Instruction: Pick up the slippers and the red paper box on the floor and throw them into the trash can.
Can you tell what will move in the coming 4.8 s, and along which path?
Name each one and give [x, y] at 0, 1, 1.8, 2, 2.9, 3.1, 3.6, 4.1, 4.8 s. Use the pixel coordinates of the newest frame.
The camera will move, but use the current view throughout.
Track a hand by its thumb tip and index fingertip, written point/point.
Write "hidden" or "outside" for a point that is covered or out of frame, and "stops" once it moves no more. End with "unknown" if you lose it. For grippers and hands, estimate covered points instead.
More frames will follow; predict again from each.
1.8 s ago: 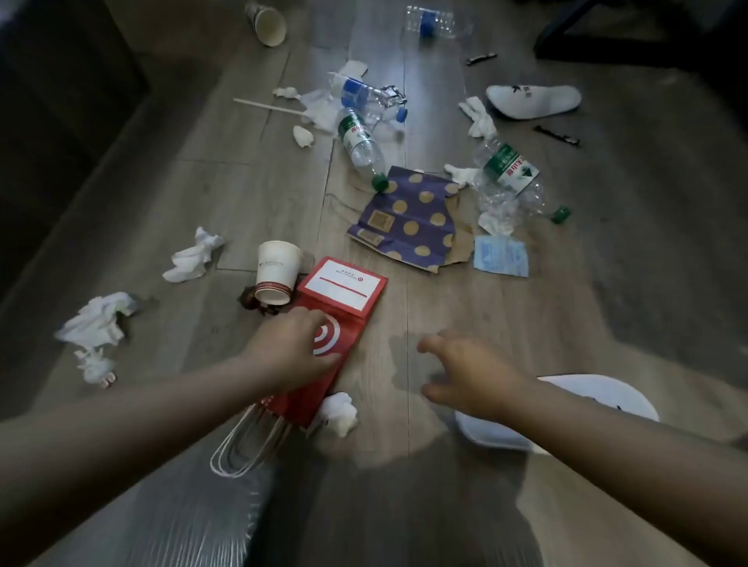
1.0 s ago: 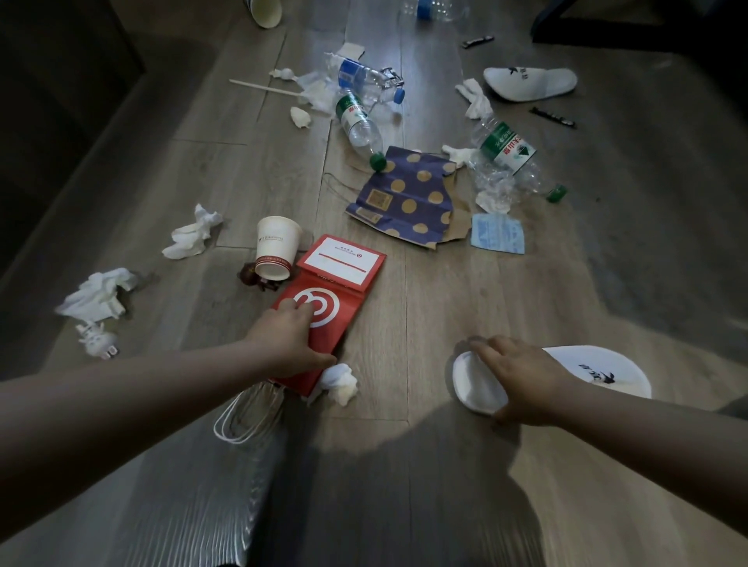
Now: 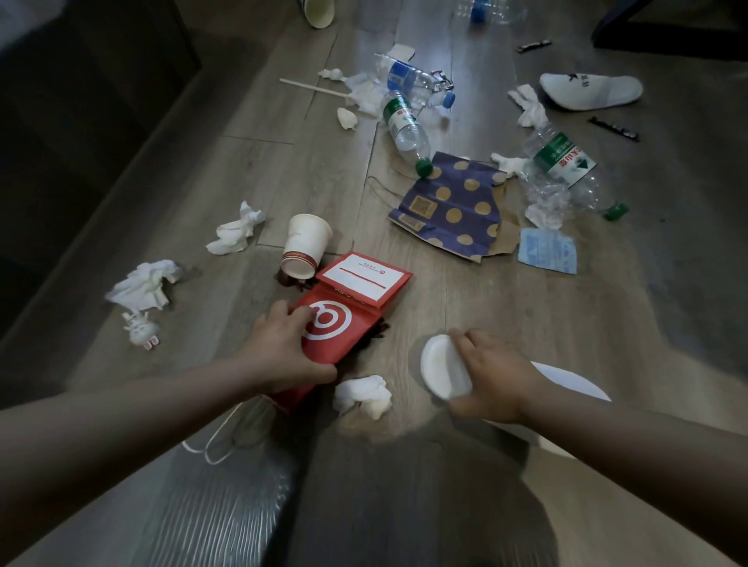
red paper bag: [337, 318] [259, 343] [264, 346] [266, 344] [385, 210] outside hidden hidden hidden
white slipper: [517, 392] [423, 411] [431, 368] [436, 371] [598, 364] hidden hidden hidden hidden
small dark brown toy: [376, 331] [376, 331] [358, 323] [360, 331] hidden hidden hidden hidden hidden
left hand: [337, 371]/[316, 307] [263, 393]/[241, 335] [267, 396]/[246, 337] [269, 395]/[249, 337] [391, 272]/[364, 224] [550, 86]/[460, 30] unknown
right hand: [439, 398]/[444, 324] [349, 442]/[345, 370] [363, 387]/[352, 307] [366, 386]/[354, 321] [536, 278]/[567, 245] outside unknown

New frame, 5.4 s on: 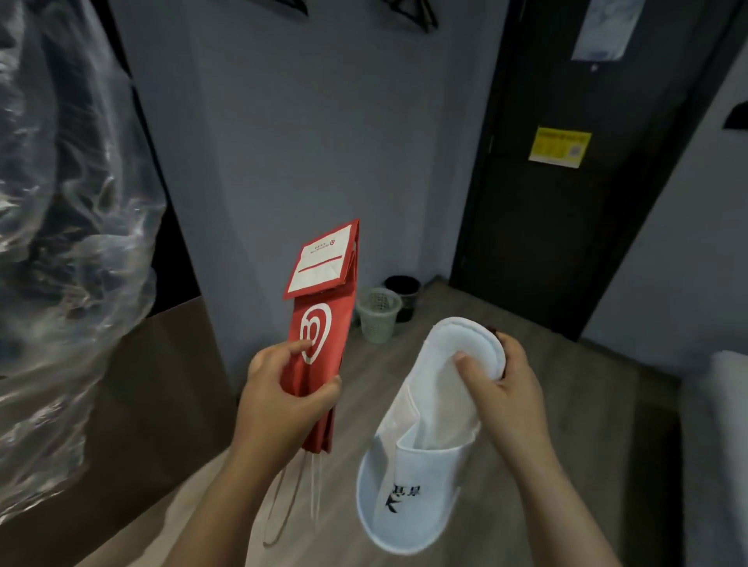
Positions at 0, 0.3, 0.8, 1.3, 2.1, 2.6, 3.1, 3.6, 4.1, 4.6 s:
red paper bag: [320, 327] [344, 289] [366, 260] [376, 250] [375, 254] [370, 277] [373, 300] [379, 305] stops
white slipper: [423, 435] [419, 333] [427, 271] [439, 237] [419, 223] [419, 230] [415, 243] [401, 254] [378, 257] [378, 257]
small dark brown toy: [387, 293] [461, 256] [459, 220] [459, 197] [434, 195] [429, 207] [424, 223] [409, 236] [374, 246] hidden
left hand: [335, 377]/[311, 339] [352, 293]/[336, 271] [380, 242]/[369, 229] [399, 222]/[389, 214] [390, 214]/[382, 212] [392, 229]/[379, 230] [388, 251]/[378, 252] [382, 253]/[378, 254] [371, 248]/[367, 249] [368, 222]/[363, 222]
right hand: [460, 357]/[474, 335] [441, 277]/[450, 258] [444, 235]/[451, 221] [449, 207]/[456, 200] [426, 200]/[431, 196] [423, 211]/[426, 208] [420, 229]/[421, 223] [406, 240]/[406, 236] [385, 244]/[386, 245] [390, 228]/[389, 229]

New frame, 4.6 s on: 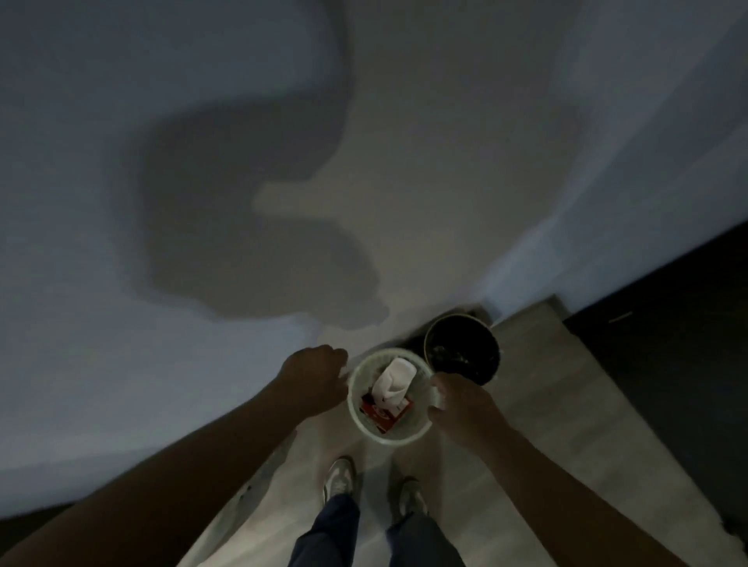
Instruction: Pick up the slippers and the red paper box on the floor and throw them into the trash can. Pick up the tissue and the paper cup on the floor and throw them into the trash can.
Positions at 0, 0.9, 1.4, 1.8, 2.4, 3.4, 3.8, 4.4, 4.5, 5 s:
left hand: [352, 378]/[346, 354] outside unknown
right hand: [428, 402]/[430, 384] [231, 515]/[160, 441] unknown

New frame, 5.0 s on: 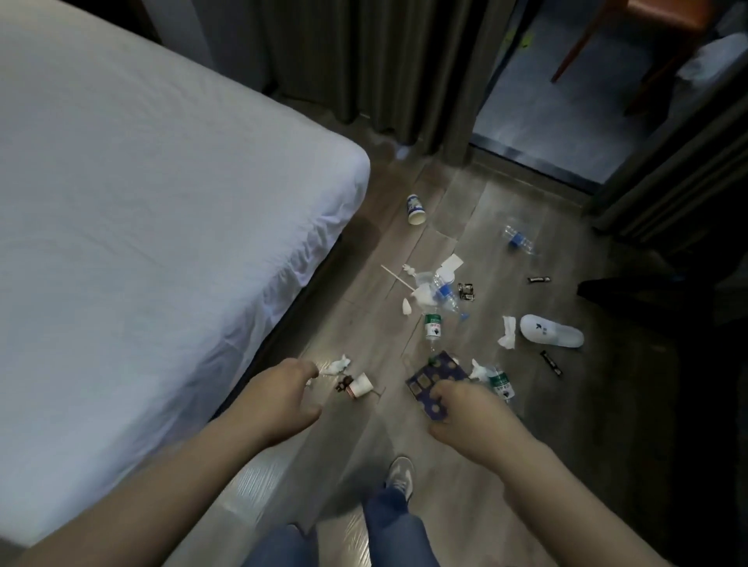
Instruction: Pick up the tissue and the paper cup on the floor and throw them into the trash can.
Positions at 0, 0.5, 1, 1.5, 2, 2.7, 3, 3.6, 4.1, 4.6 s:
large crumpled white tissue: [298, 380] [298, 380] [298, 380] [296, 381] [317, 366] [326, 359] [328, 363] [333, 369] [331, 377] [334, 379]
small twisted white tissue: [337, 366] [337, 366] [337, 366] [337, 366] [337, 366] [350, 371] [350, 376] [352, 379] [348, 383] hidden
left hand: [325, 396]/[321, 373] [322, 374]/[321, 357] [312, 390]/[310, 373] [308, 400]/[295, 376] [329, 392]/[322, 365] [348, 385]/[343, 362] [359, 392]/[344, 363] [365, 391]/[353, 378] [364, 400]/[345, 380] [370, 398]/[352, 384]
right hand: [429, 421]/[430, 399] [386, 370]/[386, 355] [358, 378]/[357, 367] [358, 394]/[355, 382] [362, 394]/[358, 377] [364, 400]/[362, 383] [363, 401]/[359, 384] [377, 396]/[379, 377] [378, 398]/[381, 380] [382, 397]/[384, 380]

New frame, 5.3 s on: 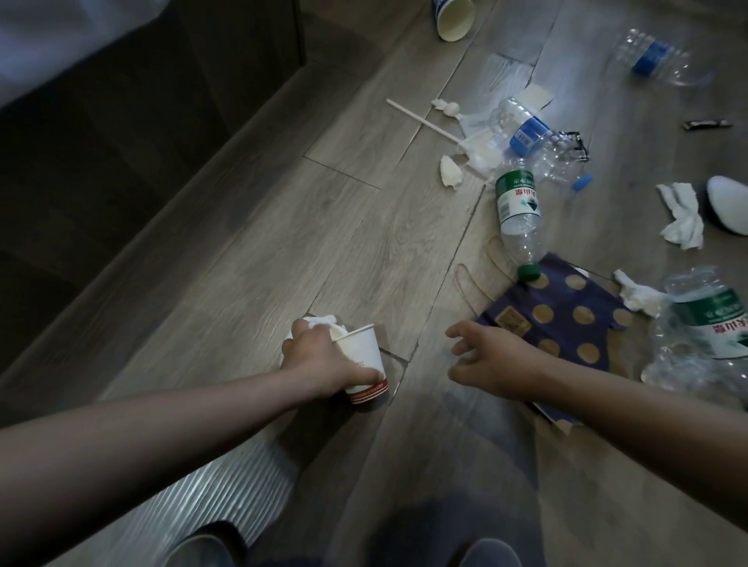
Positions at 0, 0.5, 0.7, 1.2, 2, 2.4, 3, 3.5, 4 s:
white paper cup with red stripes: [361, 364] [363, 366] [361, 366] [372, 343] [390, 284] [387, 270] outside hidden hidden
large crumpled white tissue: [316, 326] [332, 332] [335, 333] [352, 313] [371, 260] [366, 245] outside hidden hidden
green-label plastic bottle: [520, 215] [520, 215] [520, 215] [520, 215] [520, 209] [519, 212] [575, 107] hidden hidden
left hand: [385, 377]/[350, 335] [386, 379]/[349, 340] [383, 380]/[351, 345] [390, 362]/[359, 316] [407, 307]/[373, 259] [401, 295]/[368, 244] [447, 1]/outside unknown
right hand: [444, 369]/[442, 325] [468, 369]/[465, 324] [478, 372]/[472, 329] [499, 334]/[499, 302] [501, 245]/[534, 223] [509, 245]/[537, 223] [606, 123]/[625, 118] unknown

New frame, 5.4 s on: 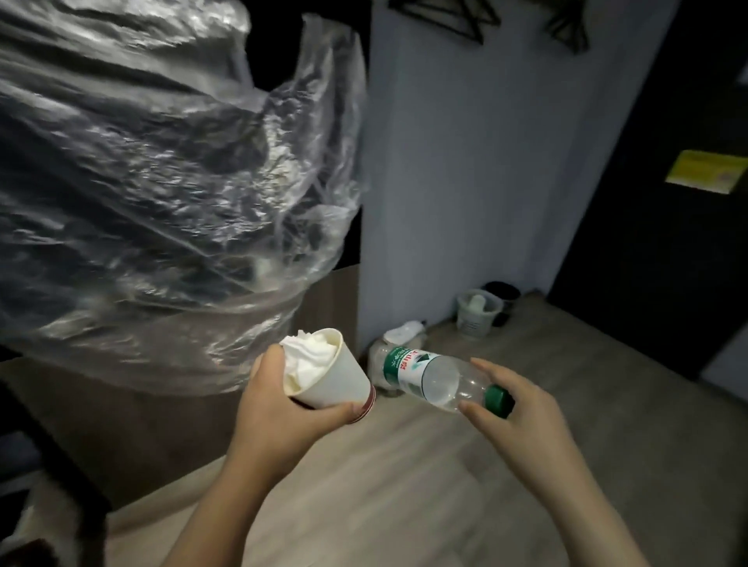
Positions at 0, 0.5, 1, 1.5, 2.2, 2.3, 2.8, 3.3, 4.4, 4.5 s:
white paper cup with red stripes: [333, 376] [448, 277] [485, 250] [509, 227] [513, 214] [515, 215] [516, 225] [502, 244] [503, 259] [503, 259]
large crumpled white tissue: [305, 357] [435, 266] [476, 244] [500, 223] [508, 211] [510, 213] [511, 225] [499, 244] [496, 256] [496, 256]
green-label plastic bottle: [438, 378] [521, 304] [537, 271] [555, 238] [551, 218] [554, 217] [554, 220] [538, 231] [521, 248] [517, 247]
left hand: [360, 414]/[313, 365] [458, 298]/[437, 272] [493, 266]/[479, 245] [517, 236]/[502, 226] [519, 218]/[505, 213] [521, 220]/[507, 215] [521, 230]/[508, 224] [508, 247]/[495, 244] [502, 258]/[496, 260] [502, 255]/[497, 258]
right hand: [461, 409]/[464, 361] [536, 325]/[551, 299] [547, 284]/[560, 269] [564, 245]/[572, 238] [558, 222]/[565, 216] [560, 222]/[567, 215] [559, 221]/[563, 218] [543, 231]/[546, 229] [526, 248]/[527, 245] [525, 246]/[525, 244]

